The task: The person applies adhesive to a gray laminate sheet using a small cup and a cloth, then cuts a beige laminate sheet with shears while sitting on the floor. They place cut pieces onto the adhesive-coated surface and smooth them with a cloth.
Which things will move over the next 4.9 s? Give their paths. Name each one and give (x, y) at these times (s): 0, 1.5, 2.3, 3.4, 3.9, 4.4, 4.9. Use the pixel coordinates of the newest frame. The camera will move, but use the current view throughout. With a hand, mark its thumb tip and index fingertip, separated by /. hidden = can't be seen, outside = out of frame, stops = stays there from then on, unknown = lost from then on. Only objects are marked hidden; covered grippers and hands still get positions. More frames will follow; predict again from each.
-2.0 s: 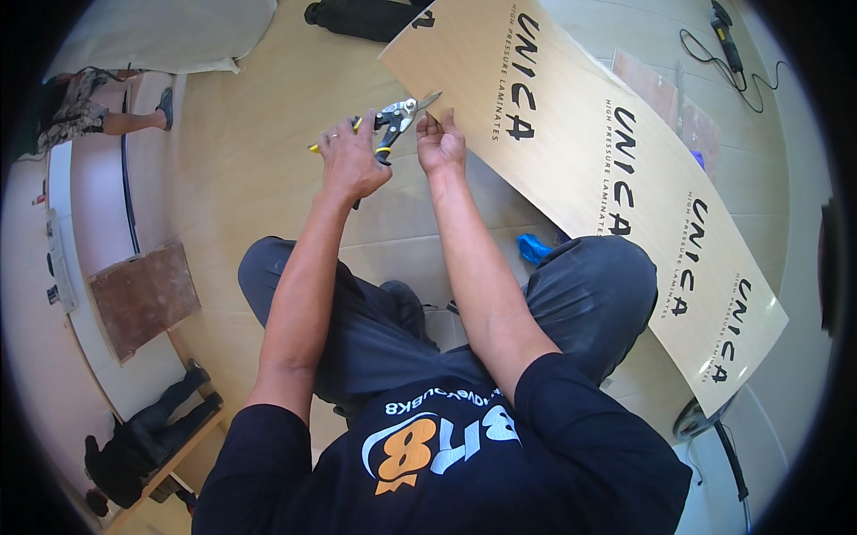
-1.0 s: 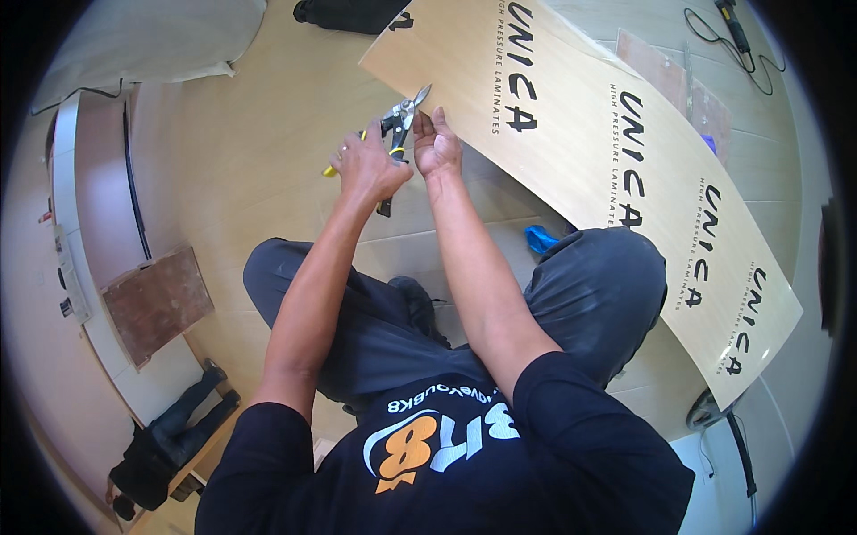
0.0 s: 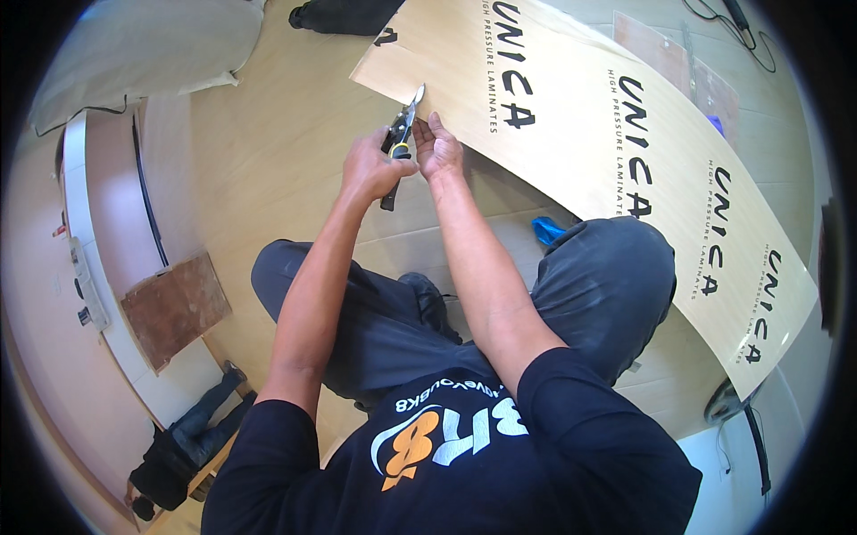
yellow-handled tin snips: (402, 127) (407, 114) (408, 110) (400, 149) stops
small beige laminate square: hidden hidden (396, 72) (395, 82) (409, 84) (430, 36) (439, 53)
left hand: (413, 171)/(384, 134) (416, 152)/(391, 121) (419, 143)/(389, 113) (378, 80)/(374, 84) (399, 93)/(390, 99) (426, 42)/(419, 5) (420, 55)/(455, 25)
right hand: (432, 112)/(437, 107) (431, 114)/(434, 108) (428, 120)/(435, 109) (436, 120)/(437, 119) (437, 122)/(436, 120) (439, 127)/(436, 124) (439, 128)/(439, 128)

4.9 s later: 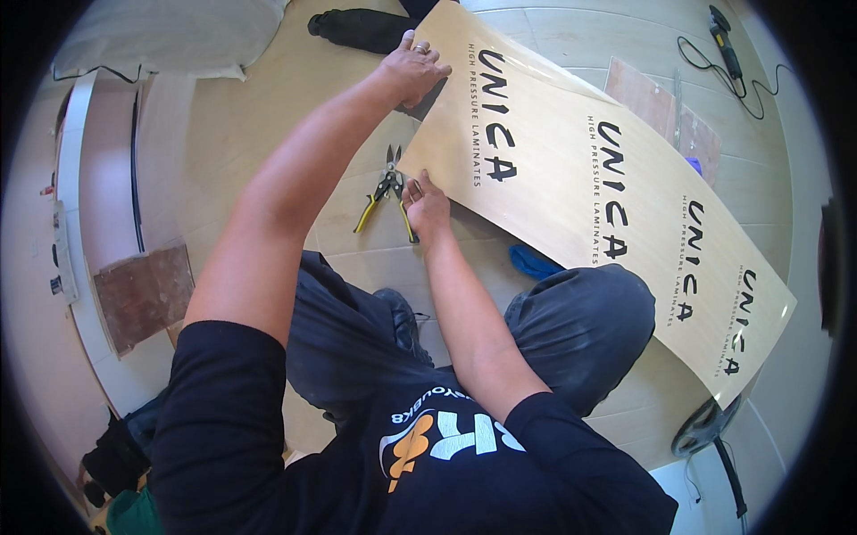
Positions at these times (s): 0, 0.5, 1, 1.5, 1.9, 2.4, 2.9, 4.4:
large beige UNICA laminate sheet: (589, 181) (580, 166) (575, 156) (568, 206) stops
small beige laminate square: (428, 96) (385, 85) (382, 72) (394, 136) (392, 110) (378, 146) (400, 142) (378, 140)
left hand: (411, 98)/(445, 68) (388, 80)/(388, 72) (385, 64)/(381, 62) (395, 167)/(399, 163) (344, 113)/(348, 107) (379, 122)/(382, 115) (382, 113)/(394, 98) (379, 120)/(375, 136)
right hand: (425, 169)/(425, 169) (425, 175)/(425, 176) (431, 165)/(427, 171) (454, 115)/(429, 117) (420, 100)/(415, 96) (412, 107)/(427, 75) (400, 103)/(387, 89) (406, 125)/(401, 127)

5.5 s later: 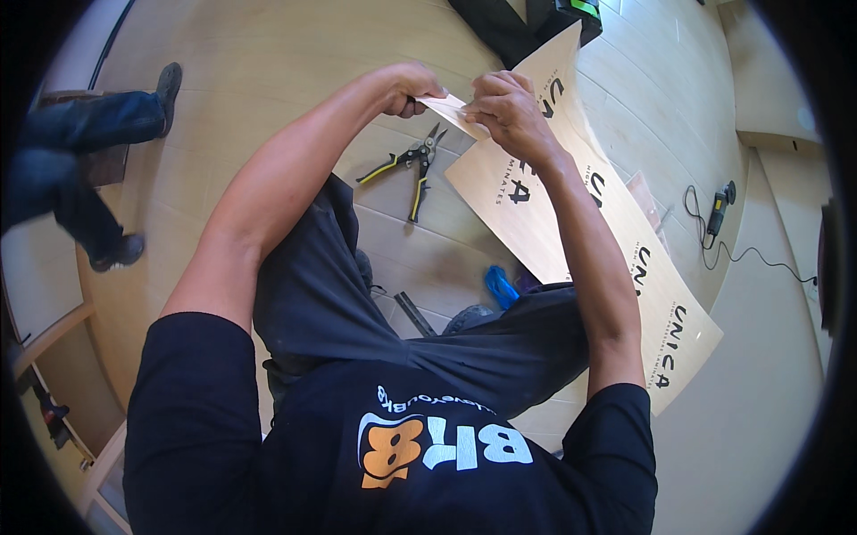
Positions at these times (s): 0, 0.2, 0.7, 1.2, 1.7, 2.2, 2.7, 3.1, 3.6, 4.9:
small beige laminate square: (453, 114) (453, 111) (430, 98) (411, 20) (451, 122) (717, 474) hidden hidden hidden hidden
clear protective film scrap: hidden (477, 120) (486, 116) (499, 70) (500, 51) (500, 51) (500, 51) hidden hidden hidden
left hand: (450, 94)/(441, 102) (450, 96)/(441, 103) (411, 86)/(402, 92) (379, 1)/(382, 8) (403, 110)/(403, 96) outside/(563, 196) unknown
right hand: (474, 117)/(471, 114) (494, 124)/(489, 116) (518, 129)/(516, 119) (498, 34)/outside (496, 101)/(504, 73) unknown

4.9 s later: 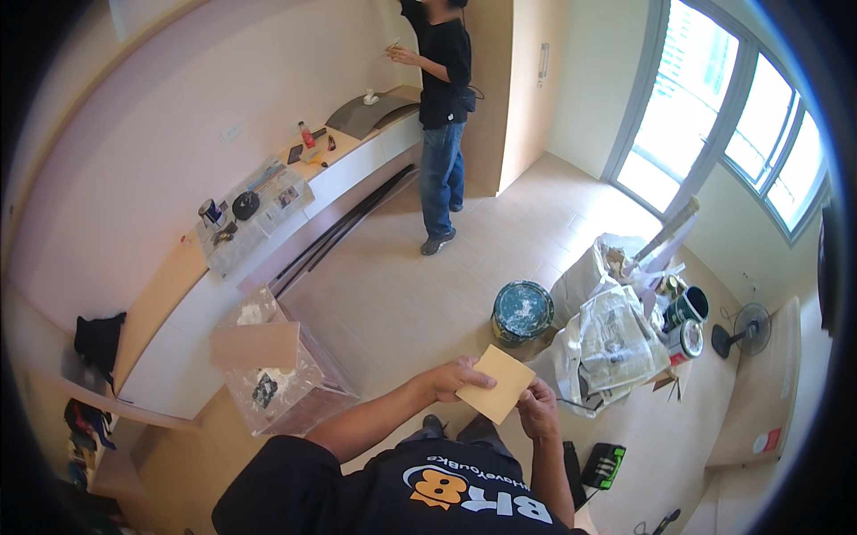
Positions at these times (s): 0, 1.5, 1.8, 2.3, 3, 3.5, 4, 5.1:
small beige laminate square: (495, 384) (384, 282) (398, 264) (427, 217) hidden hidden hidden hidden
left hand: (494, 382)/(505, 375) (383, 282)/(382, 283) (399, 262)/(400, 263) (427, 219)/(425, 223) (466, 204)/(463, 207) (469, 190)/(466, 196) (485, 208)/(480, 217) (498, 219)/(496, 225)
right hand: (523, 392)/(518, 385) (513, 290)/(512, 295) (506, 290)/(504, 294) (543, 259)/(542, 263) (550, 242)/(549, 241) (546, 200)/(544, 203) (530, 160)/(530, 163) (523, 168)/(522, 173)

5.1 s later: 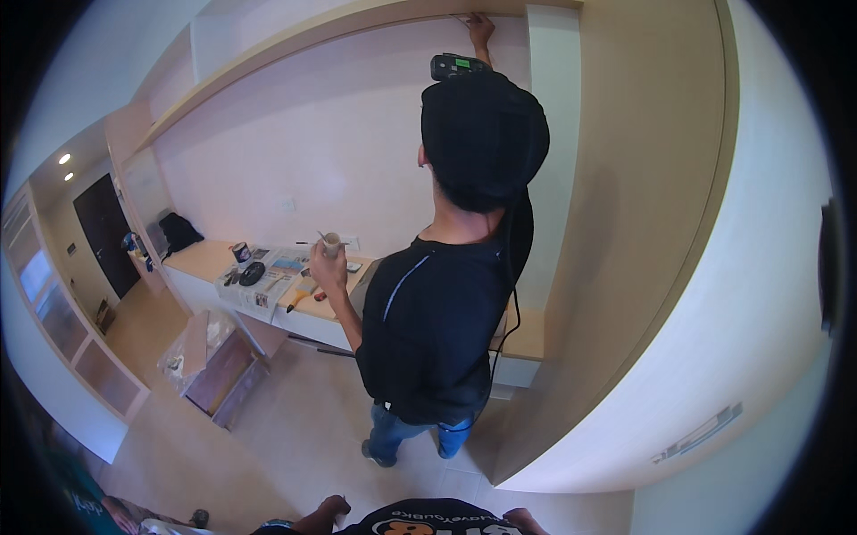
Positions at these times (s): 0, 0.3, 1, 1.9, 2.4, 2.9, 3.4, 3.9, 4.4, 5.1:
small beige laminate square: hidden hidden hidden hidden hidden (355, 506) (352, 514) (355, 511) (359, 508) (342, 531)
left hand: (347, 513)/(345, 511) (344, 505)/(348, 502) (342, 497)/(340, 499) (355, 493)/(352, 495) (356, 492)/(353, 494) (358, 504)/(354, 506) (354, 527)/(346, 524) (363, 500)/(361, 502) (356, 513)/(357, 511) (342, 530)/(345, 530)
right hand: (501, 517)/(499, 518) (490, 512)/(489, 516) (482, 511)/(481, 517) (490, 510)/(490, 516) (491, 508)/(490, 514) (499, 515)/(498, 519) (499, 523)/(500, 525) (492, 505)/(491, 510) (496, 517)/(496, 520) (482, 484)/(484, 481)

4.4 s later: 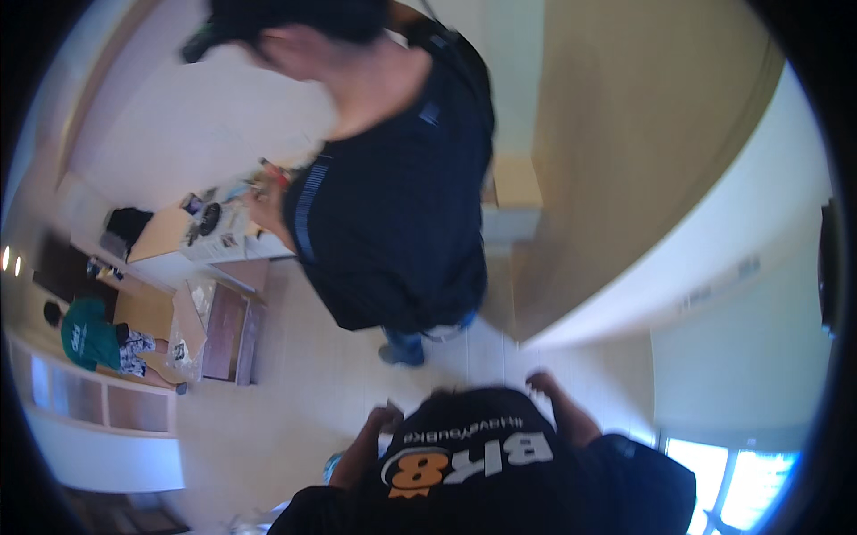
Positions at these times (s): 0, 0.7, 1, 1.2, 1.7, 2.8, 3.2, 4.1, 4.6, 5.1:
small beige laminate square: (392, 413) (386, 443) (395, 451) (396, 442) (352, 306) (345, 161) (351, 126) (373, 118) (380, 119) (376, 113)
small white adhesive cup: (364, 148) (364, 148) (364, 148) (364, 148) (379, 156) (386, 115) (393, 107) (389, 93) (377, 95) (373, 91)
left hand: (392, 419)/(392, 417) (386, 442)/(388, 442) (398, 450)/(399, 451) (392, 442)/(392, 444) (351, 309)/(348, 308) (339, 162)/(341, 158) (346, 131)/(346, 126) (366, 115)/(370, 114) (370, 118)/(379, 119) (366, 115)/(375, 112)
right hand: (525, 384)/(526, 388) (503, 353)/(505, 349) (451, 288)/(452, 280) (413, 225)/(414, 213) (377, 161)/(384, 142) (391, 104)/(401, 107) (396, 91)/(404, 103) (402, 85)/(391, 83) (390, 80)/(376, 78) (390, 78)/(381, 69)

